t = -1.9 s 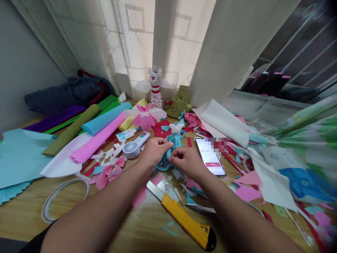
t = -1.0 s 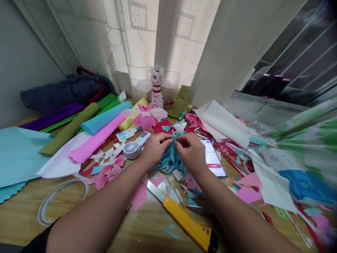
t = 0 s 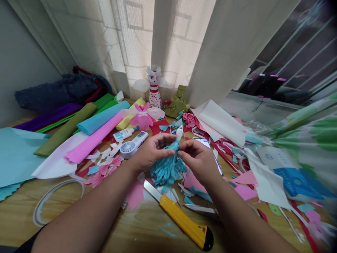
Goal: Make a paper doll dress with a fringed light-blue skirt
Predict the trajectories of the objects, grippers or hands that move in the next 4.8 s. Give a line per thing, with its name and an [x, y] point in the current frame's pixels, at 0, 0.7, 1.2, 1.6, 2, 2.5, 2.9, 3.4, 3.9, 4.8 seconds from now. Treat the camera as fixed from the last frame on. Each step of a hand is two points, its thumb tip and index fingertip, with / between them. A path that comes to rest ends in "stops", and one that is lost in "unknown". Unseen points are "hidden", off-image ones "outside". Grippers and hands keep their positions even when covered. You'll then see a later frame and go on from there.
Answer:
paper doll dress with fringed light-blue skirt: [170, 161] [168, 166] [169, 169] [167, 175] [164, 177] [165, 177] [166, 173] [165, 166] [167, 164] [168, 160]
left hand: [176, 153]/[176, 138] [175, 155]/[171, 141] [174, 152]/[169, 140] [173, 152]/[170, 141] [174, 153]/[172, 143] [175, 155]/[172, 145] [173, 152]/[170, 143] [173, 149]/[166, 140] [172, 148]/[165, 139] [169, 146]/[161, 136]
right hand: [179, 153]/[180, 151] [180, 154]/[182, 159] [181, 158]/[184, 164] [195, 161]/[197, 168] [182, 147]/[183, 155] [182, 147]/[183, 154] [185, 149]/[183, 150] [179, 162]/[182, 165] [177, 165]/[180, 162] [173, 170]/[177, 170]

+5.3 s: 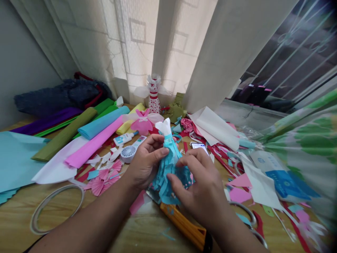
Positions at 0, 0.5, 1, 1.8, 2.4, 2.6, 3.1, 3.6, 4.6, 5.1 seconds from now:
paper doll dress with fringed light-blue skirt: [170, 163] [169, 164] [170, 166] [172, 171] [171, 172] [172, 172] [169, 169] [169, 175] [175, 184] [180, 187]
narrow light-blue paper strip: hidden hidden hidden [192, 153] [205, 145] [197, 181] [182, 198] [197, 146] [194, 167] [195, 179]
left hand: [171, 150]/[164, 141] [170, 150]/[164, 141] [172, 153]/[165, 143] [174, 157]/[168, 147] [174, 155]/[169, 147] [174, 155]/[170, 146] [172, 152]/[167, 144] [167, 152]/[170, 144] [173, 161]/[176, 150] [177, 172]/[184, 159]
right hand: [178, 172]/[179, 170] [182, 170]/[184, 170] [189, 167]/[188, 172] [207, 154]/[206, 160] [223, 147]/[219, 148] [207, 167]/[192, 152] [190, 189]/[169, 172] [210, 142]/[203, 142] [197, 174]/[190, 166] [199, 175]/[194, 182]

